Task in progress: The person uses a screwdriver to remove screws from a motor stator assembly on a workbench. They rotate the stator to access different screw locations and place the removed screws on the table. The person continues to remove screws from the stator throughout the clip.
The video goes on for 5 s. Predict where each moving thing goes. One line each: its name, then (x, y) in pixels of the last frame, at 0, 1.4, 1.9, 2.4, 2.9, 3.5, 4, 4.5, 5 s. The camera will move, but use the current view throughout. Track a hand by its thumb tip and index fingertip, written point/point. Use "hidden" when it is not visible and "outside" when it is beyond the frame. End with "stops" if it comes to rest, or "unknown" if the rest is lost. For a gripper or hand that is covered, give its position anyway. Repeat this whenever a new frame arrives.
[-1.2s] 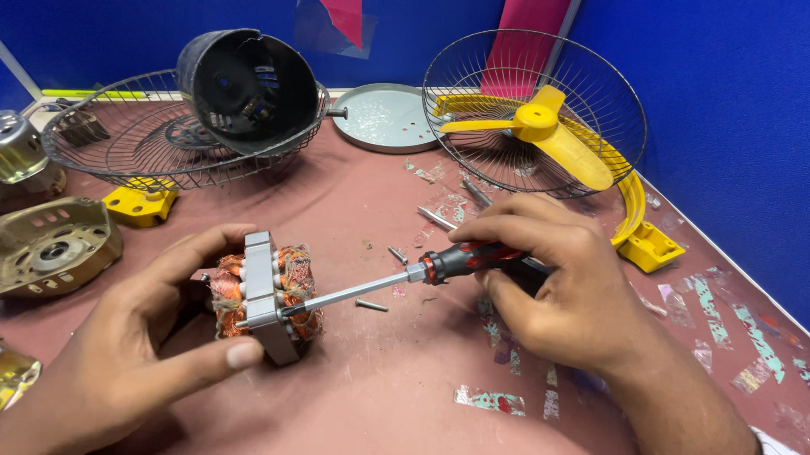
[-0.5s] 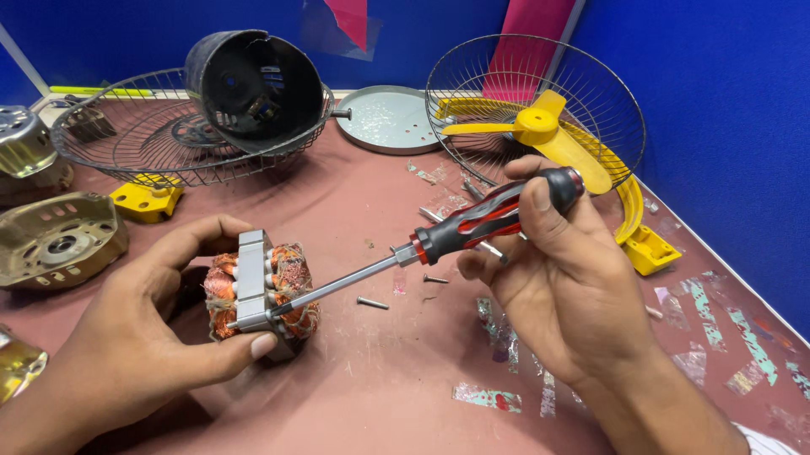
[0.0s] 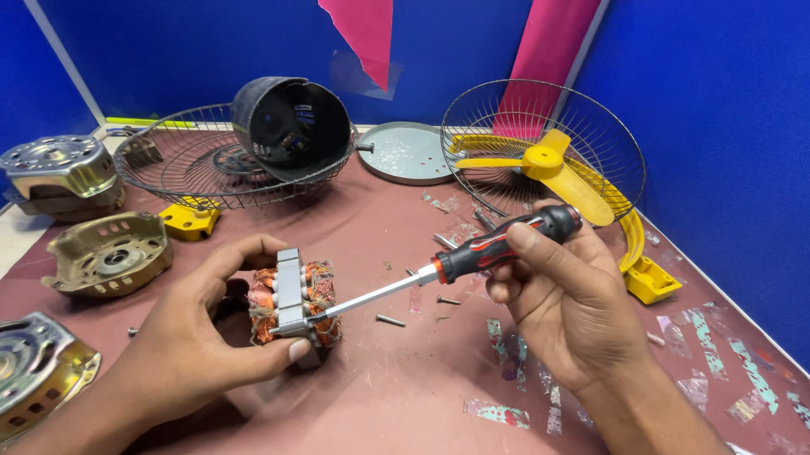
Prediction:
red and black screwdriver: (439, 269) (447, 282) (453, 281) (455, 278) (455, 279) (463, 275) (474, 269) stops
motor stator with copper windings: (294, 303) (302, 303) (308, 300) (310, 300) (312, 300) (327, 293) (326, 292) (346, 281) (346, 281)
long steel screw: (291, 327) (308, 330) (321, 331) (323, 330) (322, 330) (327, 313) (331, 304) (372, 342) (410, 377)
left hand: (296, 355)/(283, 252) (292, 348)/(285, 256) (272, 319)/(286, 252) (275, 321)/(285, 251) (288, 314)/(285, 232) (326, 328)/(326, 293) (331, 319)/(331, 290) (335, 335)/(343, 309) (388, 402)/(391, 378)
right hand: (523, 233)/(524, 219) (508, 247)/(519, 213) (508, 246)/(517, 209) (514, 243)/(525, 208) (513, 243)/(526, 208) (521, 242)/(533, 207) (539, 238)/(550, 208) stops

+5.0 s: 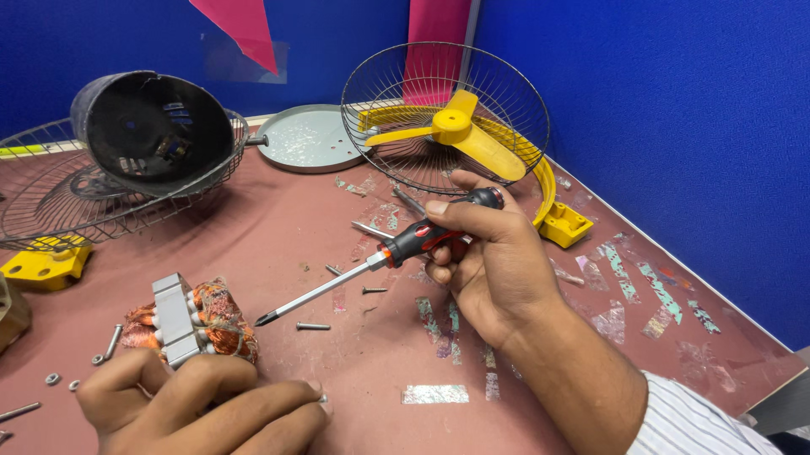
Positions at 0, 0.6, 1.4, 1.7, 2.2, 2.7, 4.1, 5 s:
red and black screwdriver: (386, 255) (383, 264) (379, 269) (383, 264) (381, 266) (382, 264) (366, 319) (379, 294)
long steel screw: (323, 401) (342, 411) (338, 389) (346, 380) stops
left hand: (304, 433)/(305, 405) (316, 420)/(329, 427) (342, 444)/(348, 426) (337, 453)/(354, 413) (338, 446)/(349, 413) outside/(321, 426) (219, 396)/(153, 262) (217, 391)/(144, 264)
right hand: (442, 210)/(456, 178) (435, 213)/(447, 179) (429, 217)/(438, 187) (437, 213)/(444, 183) (436, 214)/(442, 187) (437, 215)/(445, 184) (401, 250)/(408, 209) (421, 230)/(432, 198)

